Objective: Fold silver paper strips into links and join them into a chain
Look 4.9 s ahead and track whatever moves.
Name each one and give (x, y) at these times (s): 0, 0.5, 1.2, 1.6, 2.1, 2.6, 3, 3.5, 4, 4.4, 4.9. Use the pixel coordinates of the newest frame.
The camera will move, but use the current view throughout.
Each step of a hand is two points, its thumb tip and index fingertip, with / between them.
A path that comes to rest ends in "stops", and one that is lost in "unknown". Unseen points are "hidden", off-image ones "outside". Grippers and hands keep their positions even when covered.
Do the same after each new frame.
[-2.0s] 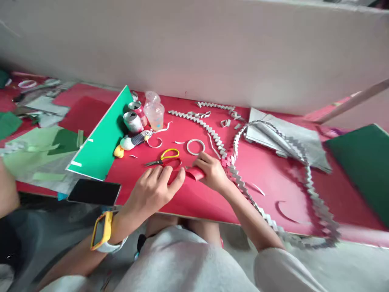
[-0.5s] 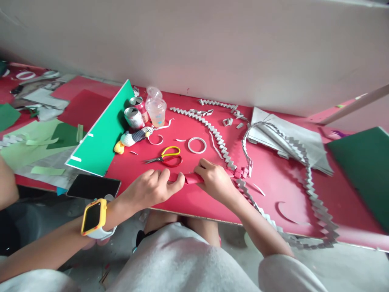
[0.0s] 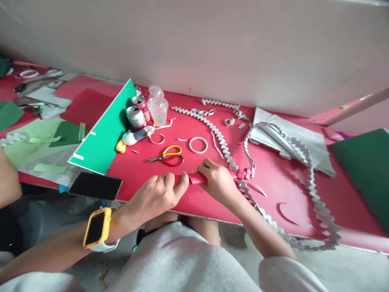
left hand: (170, 181)/(183, 174) (168, 185)/(176, 175) (180, 181)/(185, 182) (178, 186)/(180, 191) (167, 197)/(181, 187) (182, 194)/(189, 186) (167, 208)/(176, 193) (166, 205)/(177, 196) (169, 205)/(176, 197) (177, 203)/(183, 196) (187, 204)/(187, 190)
right hand: (202, 176)/(200, 179) (198, 180)/(196, 182) (197, 185)/(201, 190) (195, 184)/(199, 190) (198, 182)/(196, 184) (190, 178)/(195, 183) (192, 177)/(196, 182) (193, 179)/(194, 185) (193, 182)/(196, 187) (191, 183)/(192, 189) (190, 184)/(192, 190)

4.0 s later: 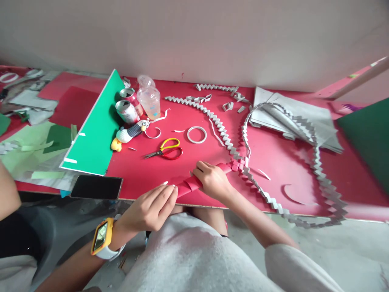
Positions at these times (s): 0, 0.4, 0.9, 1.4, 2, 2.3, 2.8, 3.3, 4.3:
left hand: (170, 201)/(177, 191) (179, 197)/(184, 189) (188, 197)/(187, 183) (184, 182)/(182, 190) (184, 189)/(182, 193) (184, 188)/(182, 193) (181, 189)/(175, 195) (184, 193)/(180, 204) (186, 193)/(179, 204)
right hand: (193, 173)/(197, 178) (191, 175)/(194, 180) (190, 176)/(194, 181) (195, 170)/(197, 176) (197, 172)/(203, 175) (200, 171)/(203, 175) (192, 191)/(193, 170) (184, 205)/(181, 186) (184, 211)/(178, 189)

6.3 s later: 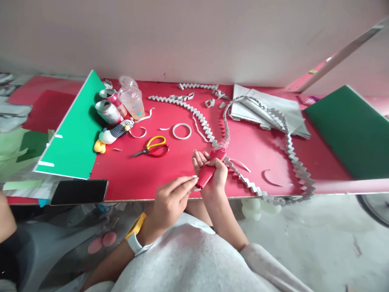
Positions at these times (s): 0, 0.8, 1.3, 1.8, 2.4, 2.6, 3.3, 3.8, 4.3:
long silver paper chain with red handle: (222, 152) (224, 153) (226, 153) (222, 152) (217, 147) (212, 142) (217, 142) (219, 143) (221, 144)
left hand: (191, 185)/(201, 179) (193, 189)/(199, 183) (194, 191)/(198, 186) (200, 192)/(202, 187) (202, 193)/(202, 186) (205, 192)/(202, 181) (194, 178)/(195, 175) (196, 185)/(197, 194) (193, 199)/(189, 186)
right hand: (207, 164)/(209, 155) (209, 161)/(213, 154) (210, 162)/(216, 159) (209, 160)/(214, 156) (206, 160)/(208, 157) (203, 160)/(204, 156) unknown

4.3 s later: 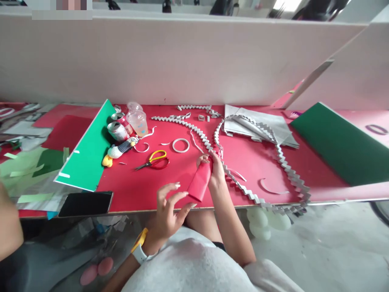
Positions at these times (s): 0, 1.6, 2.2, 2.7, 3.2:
left hand: (191, 204)/(187, 190) (191, 195)/(197, 182) (186, 191)/(187, 186) (189, 192)/(186, 182) (182, 157)/(179, 155)
right hand: (209, 150)/(210, 155) (212, 151)/(207, 158) (213, 157)/(209, 160) (207, 154)/(198, 154) (231, 155)/(218, 157)

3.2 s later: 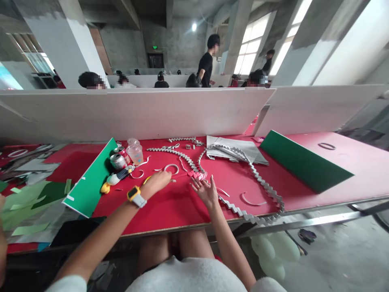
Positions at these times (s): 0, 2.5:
long silver paper chain with red handle: (201, 174) (144, 163)
left hand: (171, 178)/(169, 177) (139, 150)/(138, 136)
right hand: (210, 174)/(201, 177) (168, 152)/(156, 163)

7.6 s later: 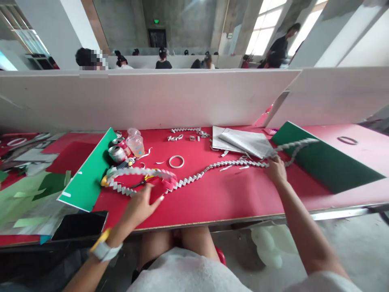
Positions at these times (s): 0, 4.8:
long silver paper chain with red handle: (194, 177) (55, 192)
left hand: (156, 194)/(153, 186) (73, 188)/(75, 198)
right hand: (268, 168)/(265, 161) (167, 211)/(152, 201)

